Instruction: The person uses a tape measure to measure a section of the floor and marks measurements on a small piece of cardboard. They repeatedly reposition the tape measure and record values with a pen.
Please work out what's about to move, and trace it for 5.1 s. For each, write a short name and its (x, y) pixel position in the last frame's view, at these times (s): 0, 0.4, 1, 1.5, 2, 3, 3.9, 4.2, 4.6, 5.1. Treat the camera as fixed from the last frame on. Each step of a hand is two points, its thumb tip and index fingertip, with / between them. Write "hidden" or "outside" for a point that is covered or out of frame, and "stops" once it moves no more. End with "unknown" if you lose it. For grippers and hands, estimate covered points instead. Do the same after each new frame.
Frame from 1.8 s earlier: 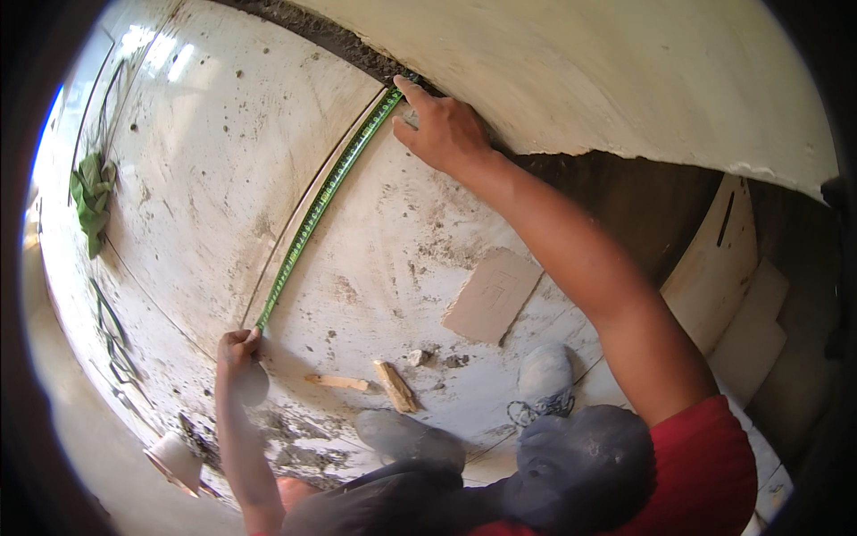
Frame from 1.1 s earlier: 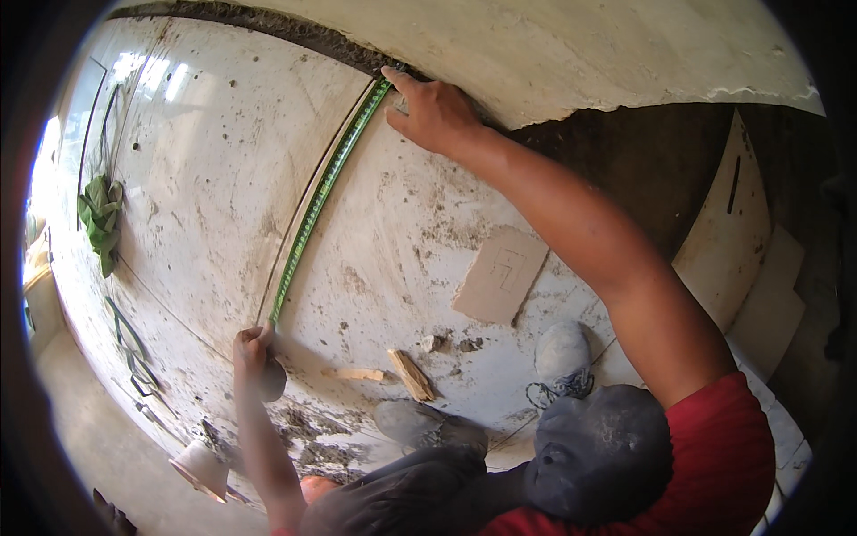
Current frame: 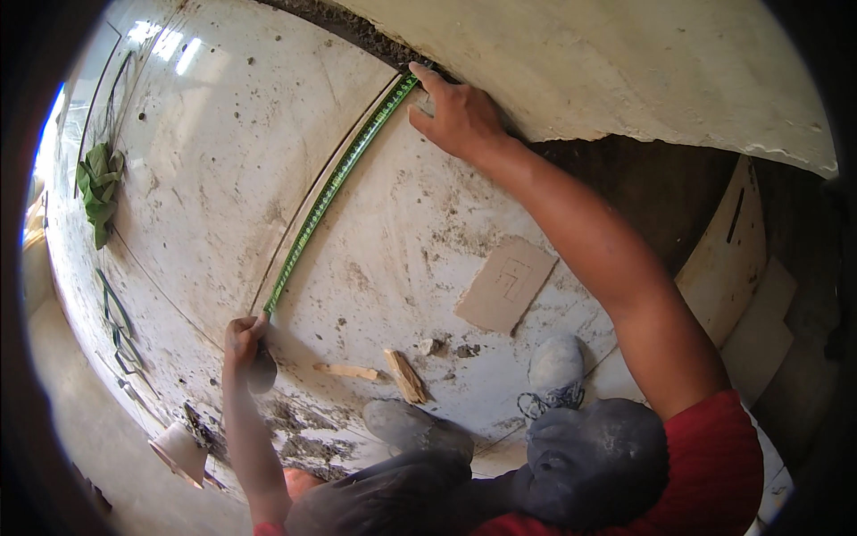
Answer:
black tape measure with green blade: (262, 371) (262, 371) (266, 372) (271, 359) (314, 276) (308, 269) stops
left hand: (264, 313)/(269, 336) (263, 310)/(266, 337) (265, 316)/(268, 338) (276, 297)/(277, 324) (334, 181)/(323, 223) (348, 175)/(333, 228) stops

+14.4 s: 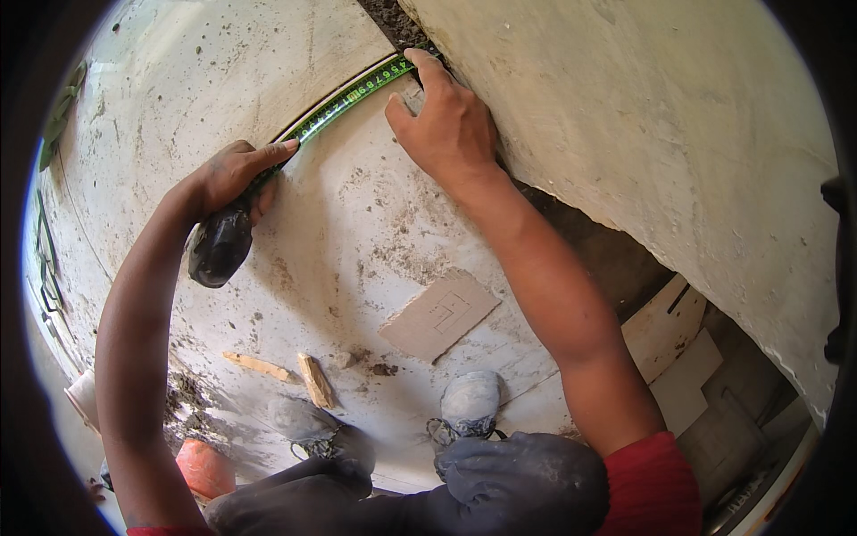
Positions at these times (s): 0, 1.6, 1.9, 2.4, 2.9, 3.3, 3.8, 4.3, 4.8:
black tape measure with green blade: (220, 248) (219, 249) (218, 249) (219, 249) (221, 246) (223, 233) (223, 277) (198, 308) (178, 307)
small piece of cardboard: (441, 315) (441, 315) (441, 315) (441, 315) (441, 315) (441, 315) (441, 315) (432, 303) (455, 258)
left hand: (297, 138)/(265, 199) (294, 135)/(262, 200) (294, 134)/(261, 200) (294, 132)/(260, 201) (299, 137)/(265, 195) (289, 130)/(265, 183) (265, 179)/(244, 228) (207, 207)/(204, 257) (184, 204)/(184, 257)
right hand: (393, 96)/(415, 52) (397, 96)/(416, 57) (393, 95)/(414, 53) (393, 95)/(413, 54) (392, 95)/(413, 52) (395, 89)/(423, 43) (459, 279)/(473, 233) (412, 347)/(418, 302) (460, 315)/(444, 309)

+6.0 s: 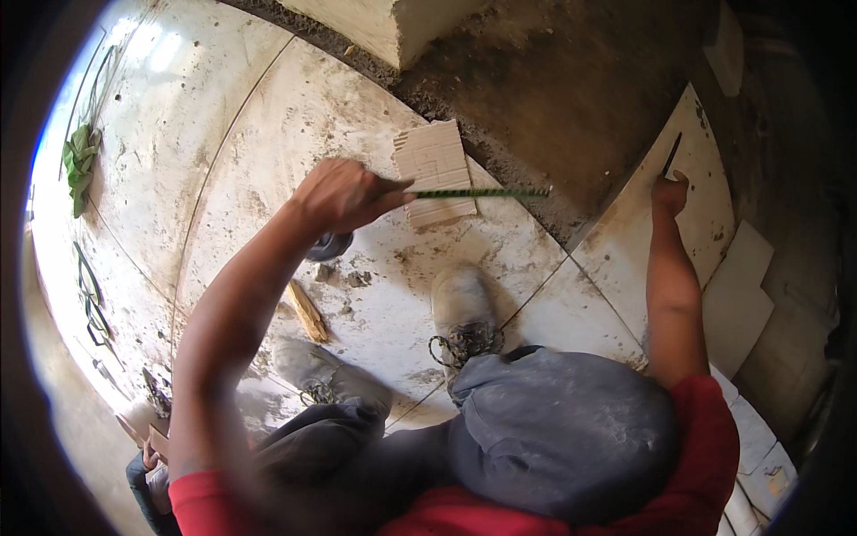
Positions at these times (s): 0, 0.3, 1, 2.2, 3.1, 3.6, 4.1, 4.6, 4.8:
black tape measure with green blade: (329, 245) (346, 213) (320, 303) (309, 320) (323, 310) (314, 324) stops
small piece of cardboard: (435, 173) (435, 173) (435, 173) (402, 186) (388, 190) stops
black pen: (671, 157) (639, 182) (504, 188) (434, 161) (485, 147) (452, 193) (471, 180) (466, 201) (471, 194)
left hand: (408, 200)/(399, 187) (416, 155)/(401, 154) (351, 222)/(337, 242) (363, 271)/(364, 262) (386, 268)/(384, 234) (372, 284)/(376, 265) (376, 288)/(374, 275) (370, 286)/(365, 274) (371, 286)/(365, 273)
right hand: (662, 178)/(673, 170) (612, 192)/(628, 170) (476, 200)/(491, 186) (433, 201)/(430, 165) (472, 126)/(467, 118) (423, 167)/(425, 156) (429, 174)/(434, 166) (426, 185)/(434, 176) (428, 179)/(434, 173)

